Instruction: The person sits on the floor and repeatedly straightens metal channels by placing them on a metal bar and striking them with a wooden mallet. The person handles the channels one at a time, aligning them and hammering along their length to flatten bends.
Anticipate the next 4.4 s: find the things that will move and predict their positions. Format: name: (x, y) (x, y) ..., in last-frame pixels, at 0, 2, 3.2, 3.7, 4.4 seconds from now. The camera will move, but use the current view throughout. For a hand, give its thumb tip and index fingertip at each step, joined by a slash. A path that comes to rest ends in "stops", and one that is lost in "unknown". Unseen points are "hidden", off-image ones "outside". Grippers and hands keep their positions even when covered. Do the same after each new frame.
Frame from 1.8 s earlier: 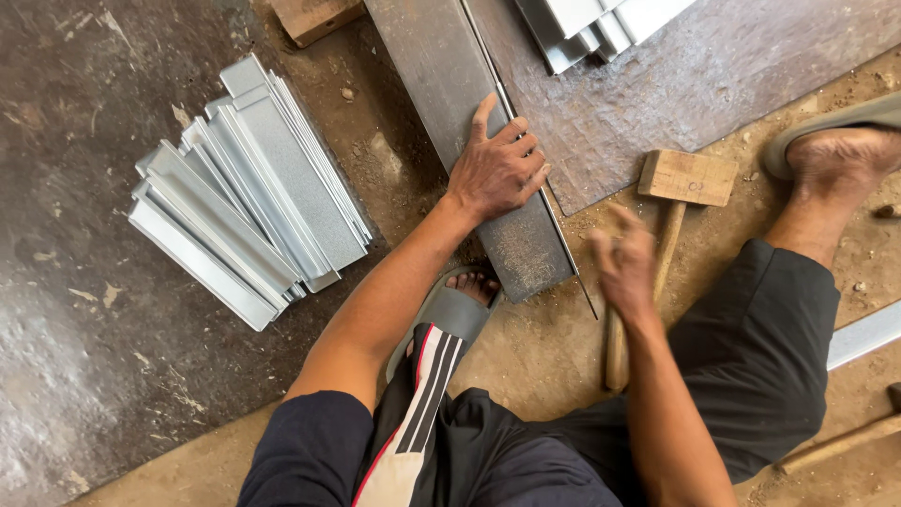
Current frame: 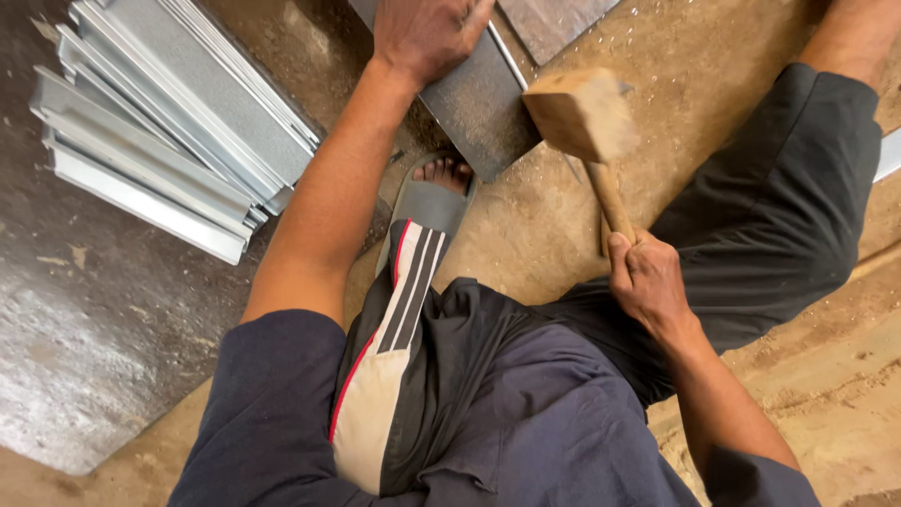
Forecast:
wooden mallet: (588, 141) (691, 9) (594, 102) (614, 47) outside
silver sheet-metal channel: hidden (511, 30) (503, 22) (505, 12) outside
long thin metal rod: hidden (505, 20) outside outside outside
right hand: (626, 240)/(619, 251) (632, 146)/(619, 174) (633, 191)/(660, 218) (634, 158)/(633, 198) (603, 65)/(605, 113)

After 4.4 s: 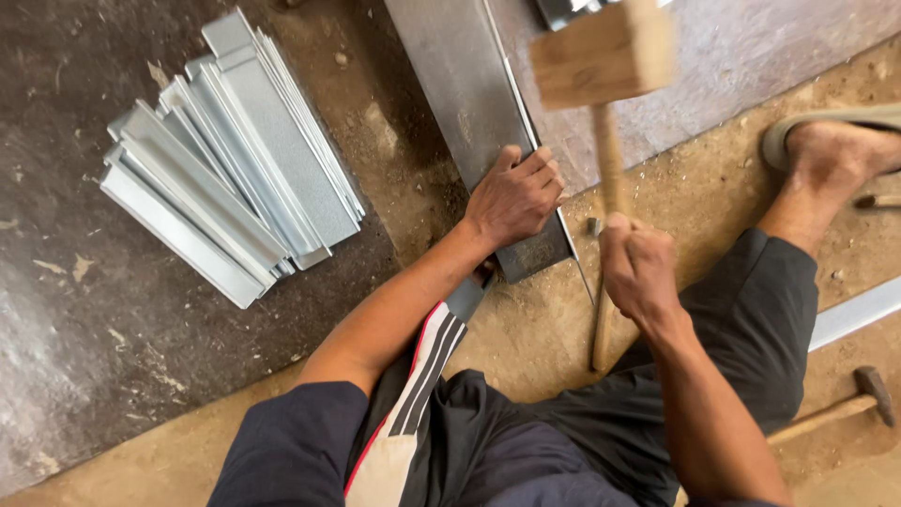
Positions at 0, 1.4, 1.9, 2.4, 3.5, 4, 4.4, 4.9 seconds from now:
wooden mallet: (601, 96) (584, 96) (546, 125) (571, 150) (563, 166) (608, 247) (640, 232) (722, 149)
silver sheet-metal channel: (538, 155) (538, 148) (542, 164) (539, 174) (533, 171) (530, 169) (527, 166) (561, 160)
long thin metal rod: (512, 82) (512, 76) (505, 58) (513, 94) (538, 182) (532, 172) (528, 164) (536, 170)
left hand: (555, 198)/(549, 187) (556, 199)/(553, 190) (558, 204)/(558, 194) (571, 240)/(568, 227) (525, 112)/(521, 104) unknown
right hand: (609, 224)/(605, 258) (592, 213)/(590, 246) (581, 225)/(602, 262) (587, 255)/(596, 287) (592, 265)/(608, 297) (616, 320)/(611, 337) (627, 334)/(624, 353) (598, 244)/(600, 244)

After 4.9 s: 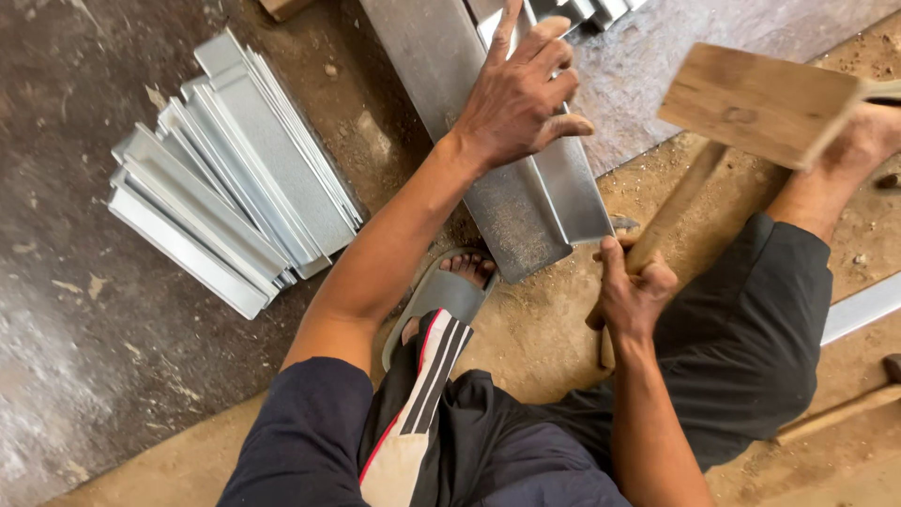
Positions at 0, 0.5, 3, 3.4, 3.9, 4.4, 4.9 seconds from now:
wooden mallet: (729, 138) (624, 191) (628, 212) (660, 203) stops
silver sheet-metal channel: (560, 158) (486, 186) (484, 172) (446, 195) (485, 305) (788, 388) (874, 326)
long thin metal rod: (535, 169) (469, 86) (503, 156) (411, 82) (379, 184) (332, 150) (308, 198)
left hand: (590, 135)/(553, 99) (462, 133)/(413, 106) (429, 115)/(417, 95) (399, 138)/(405, 155) (266, 92)/(327, 109) outside/(142, 2) (166, 99)/(216, 113)
right hand: (602, 242)/(605, 242) (572, 281)/(581, 285) (637, 315)/(629, 344) (581, 265)/(629, 227) (507, 372)/(547, 358) (730, 415)/(761, 430) (720, 307)/(732, 293)

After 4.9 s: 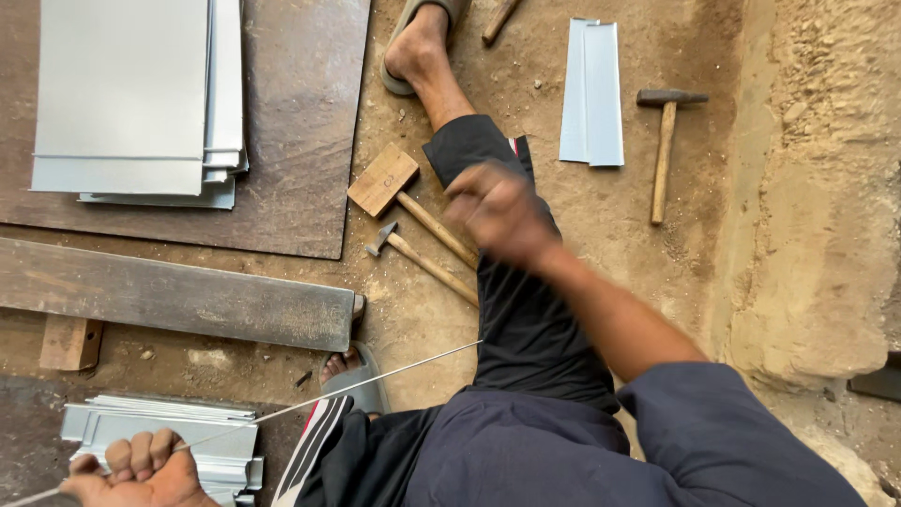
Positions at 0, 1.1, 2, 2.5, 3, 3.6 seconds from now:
long thin metal rod: (211, 437) (250, 257) (236, 261) (217, 270) (240, 281) (265, 300)
silver sheet-metal channel: hidden outside (169, 350) (188, 339) (196, 337) (224, 325)
left hand: (48, 489)/(84, 463) outside (210, 338)/(177, 355) (215, 307)/(190, 319) (233, 291)/(202, 298) (244, 291)/(210, 297)
right hand: (463, 214)/(462, 198) (423, 304)/(440, 305) (420, 319)/(443, 332) (396, 315)/(424, 326) (427, 319)/(441, 321) (425, 245)/(438, 236)

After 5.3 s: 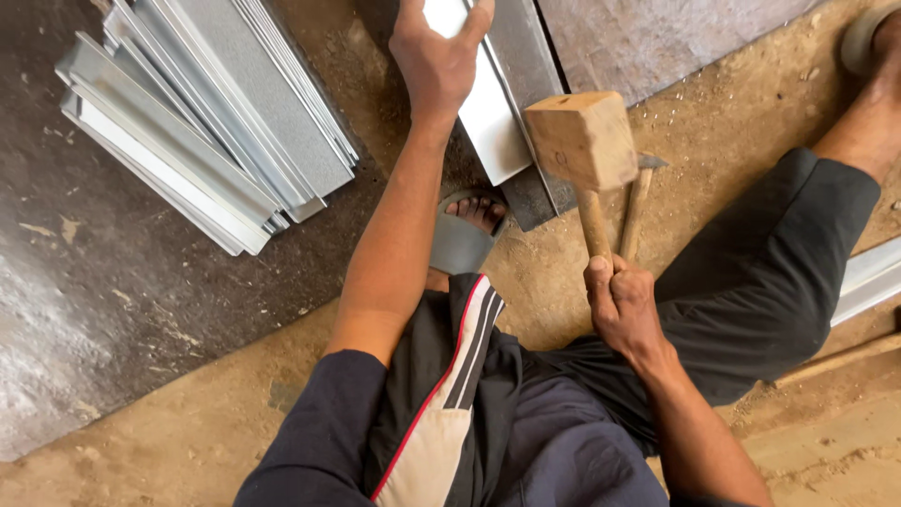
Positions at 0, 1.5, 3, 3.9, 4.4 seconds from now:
wooden mallet: (586, 172) (579, 180) (574, 169) (564, 70) outside
long thin metal rod: (500, 73) (510, 82) (507, 79) outside outside
silver sheet-metal channel: (479, 82) (483, 83) (487, 88) (494, 103) (498, 103)
left hand: (485, 4)/outside (497, 4)/outside (500, 32)/(464, 5) outside outside
right hand: (595, 260)/(593, 289) (594, 259)/(596, 279) (599, 248)/(601, 268) (580, 185)/(584, 225) (579, 132)/(586, 183)

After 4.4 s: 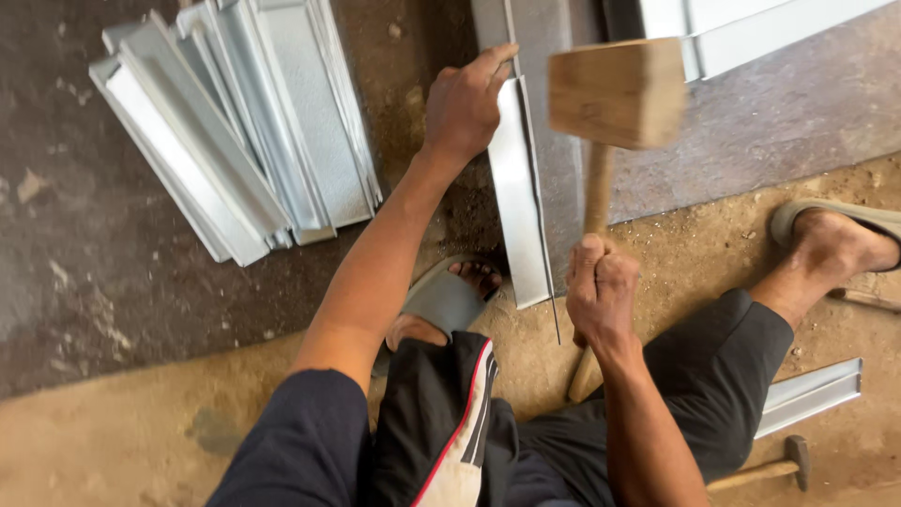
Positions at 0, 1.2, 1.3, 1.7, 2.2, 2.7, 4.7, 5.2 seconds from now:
wooden mallet: (605, 134) (590, 213) (608, 248) (588, 268) (603, 202) (598, 148) (591, 270) (693, 245)
long thin metal rod: (522, 96) (530, 130) (530, 136) (528, 130) (536, 118) (534, 97) hidden (533, 108)
left hand: (509, 64)/(514, 41) (509, 71)/(513, 57) (507, 72)/(511, 58) (506, 71)/(508, 62) (508, 76)/(520, 51) (513, 69)/(526, 40) unknown
right hand: (586, 235)/(580, 278) (584, 304)/(577, 334) (586, 317)/(580, 342) (582, 339)/(579, 355) (595, 296)/(579, 333) (586, 250)/(580, 289) (595, 344)/(593, 360) (653, 308)/(632, 335)

